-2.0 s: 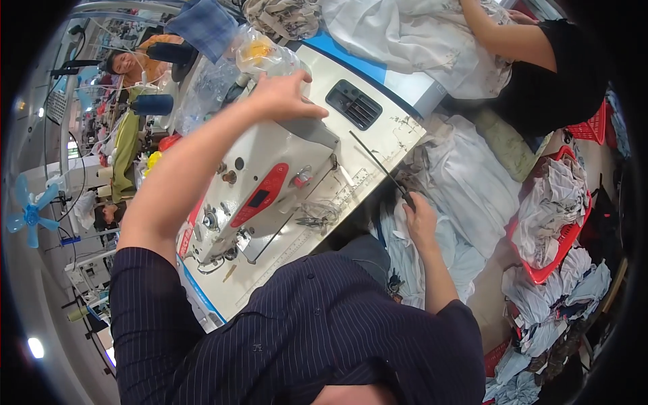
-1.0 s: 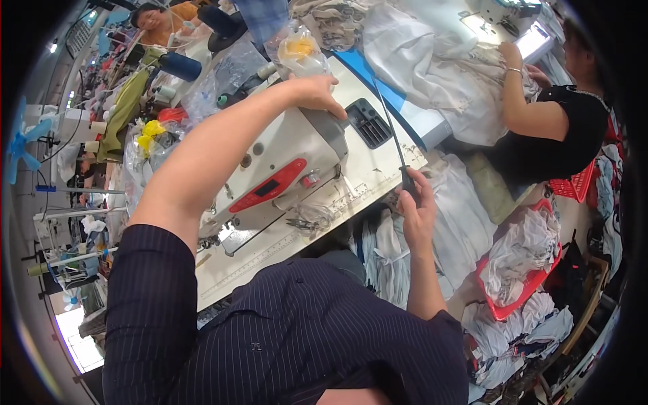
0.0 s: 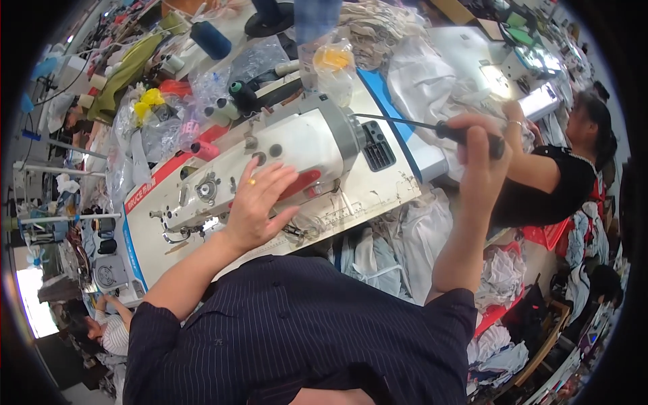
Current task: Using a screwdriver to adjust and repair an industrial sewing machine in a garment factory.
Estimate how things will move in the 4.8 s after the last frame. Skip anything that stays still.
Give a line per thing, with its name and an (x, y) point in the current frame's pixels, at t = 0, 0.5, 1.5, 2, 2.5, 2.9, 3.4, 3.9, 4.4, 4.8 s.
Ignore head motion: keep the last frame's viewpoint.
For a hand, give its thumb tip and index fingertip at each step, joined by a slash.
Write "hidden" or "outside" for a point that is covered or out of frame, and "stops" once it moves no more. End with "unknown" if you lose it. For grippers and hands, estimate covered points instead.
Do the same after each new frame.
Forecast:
long black-handled screwdriver: (430, 127) (462, 131) (463, 110) (442, 80) (416, 55) (412, 69) (414, 129) (424, 152) (370, 109) (417, 149)
left hand: (296, 207)/(297, 172) (360, 139)/(349, 113) (363, 143)/(359, 103) (366, 147)/(361, 104) (310, 189)/(307, 149) (313, 188)/(311, 153) (313, 187)/(313, 153) (316, 185)/(315, 153) (249, 244)/(237, 223) (177, 229)/(149, 218)
right hand: (471, 122)/(453, 123) (478, 135)/(481, 128) (473, 73)/(466, 79) (482, 40)/(458, 41) (472, 15)/(447, 14) (474, 38)/(433, 33) (474, 180)/(451, 142) (464, 158)/(457, 153) (354, 99)/(361, 102) (434, 137)/(424, 154)

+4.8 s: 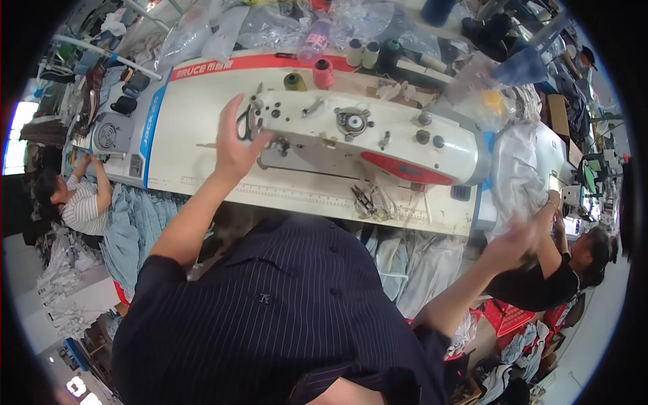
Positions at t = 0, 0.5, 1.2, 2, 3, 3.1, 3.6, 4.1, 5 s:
long black-handled screwdriver: (516, 221) (509, 199) (516, 153) (515, 125) (513, 130) (506, 193) (520, 129) (479, 219) (478, 226)
left hand: (268, 132)/(242, 98) (269, 119)/(258, 93) (264, 114)/(259, 90) (266, 115)/(264, 92) (263, 116)/(262, 91) (262, 116)/(260, 92) (259, 116)/(259, 92) stops
right hand: (531, 223)/(519, 227) (522, 199)/(515, 194) (539, 141)/(529, 145) (521, 109)/(517, 119) (513, 124)/(509, 134) (506, 180)/(499, 181) (514, 122)/(511, 133) (483, 232)/(479, 231) (476, 241)/(473, 239)

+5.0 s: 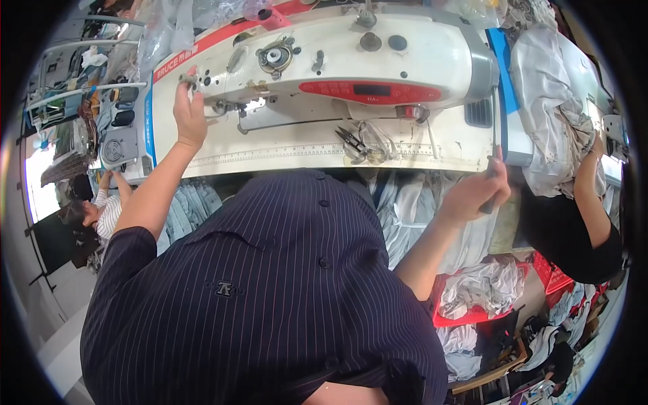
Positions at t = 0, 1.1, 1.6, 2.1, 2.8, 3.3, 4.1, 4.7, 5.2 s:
long black-handled screwdriver: (495, 152) (515, 67) (501, 118) (517, 19) (522, 123) (518, 105) (508, 80) (490, 137) (497, 153)
right hand: (495, 173)/(492, 171) (496, 34)/(501, 52) (501, 121)/(498, 123) outside/(510, 9) (527, 103)/(519, 112) (517, 83)/(511, 91) (506, 63)/(502, 74) (488, 167)/(487, 163) (496, 199)/(501, 193)

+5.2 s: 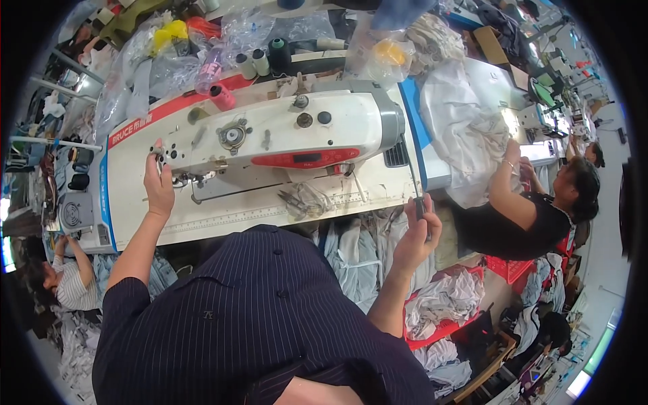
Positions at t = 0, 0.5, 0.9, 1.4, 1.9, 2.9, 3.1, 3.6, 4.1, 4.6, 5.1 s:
long black-handled screwdriver: (414, 184) (396, 182) (415, 186) (412, 188) (427, 187) (448, 197) (483, 183) (460, 108) (434, 199) (408, 174) (392, 166)
left hand: (165, 166)/(160, 143) (167, 165)/(161, 144) (166, 168)/(159, 146) (166, 165)/(160, 145) (172, 163)/(162, 145) (172, 182)/(158, 171) (188, 159)/(175, 140) (217, 127)/(213, 108) (202, 118)/(193, 101) (170, 164)/(170, 136) (166, 151)/(173, 134)
right hand: (421, 219)/(423, 214) (388, 203)/(398, 195) (410, 210)/(422, 212) (409, 207)/(415, 197) (428, 200)/(435, 197) (456, 202)/(440, 214) (475, 184)/(473, 196) (468, 86)/(494, 100) (428, 207)/(434, 213) (400, 183)/(398, 189) (385, 174)/(387, 179)

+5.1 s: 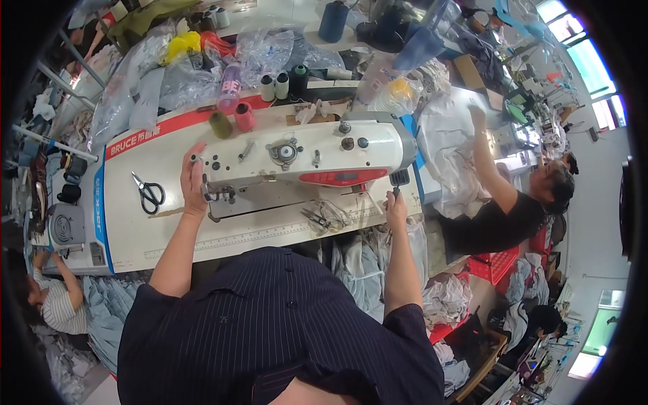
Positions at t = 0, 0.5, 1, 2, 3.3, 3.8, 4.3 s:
long black-handled screwdriver: (396, 184) (410, 193) (434, 121) (414, 207) (395, 193) (401, 195) (403, 203)
left hand: (199, 162)/(205, 145) (195, 163)/(203, 148) (193, 163)/(205, 147) (191, 166)/(201, 148) (181, 162)/(194, 144) (174, 161)/(181, 148) (193, 162)/(198, 144)
right hand: (391, 191)/(391, 196) (405, 204)/(402, 213) (434, 106)/(438, 107) (414, 227)/(417, 222) (396, 208)/(404, 210) (402, 207)/(414, 206) (325, 187)/(338, 154)

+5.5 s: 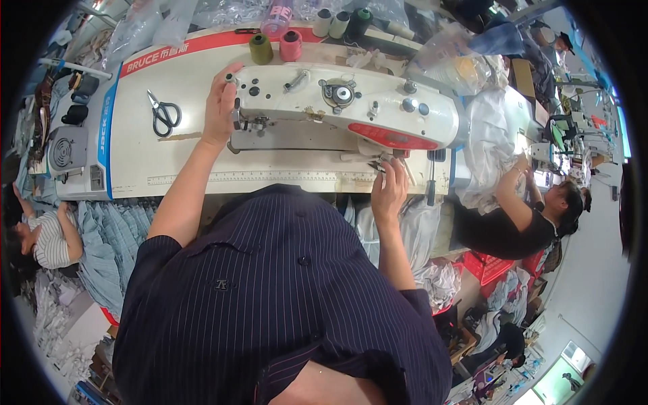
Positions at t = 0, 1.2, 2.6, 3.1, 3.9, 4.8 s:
white and red industrial sewing machine head: (354, 106) (336, 111) (329, 90) (336, 51) (339, 47) (332, 66)
left hand: (231, 84)/(240, 69) (253, 141)/(238, 88) (246, 119)/(235, 73) (246, 50)/(241, 38) (240, 17)/(259, 21) (238, 13)/(258, 22)
right hand: (381, 174)/(386, 163) (362, 143)/(376, 126) (368, 124)/(376, 96) (369, 84)/(373, 33) (361, 49)/(369, 7) (390, 67)/(408, 29)

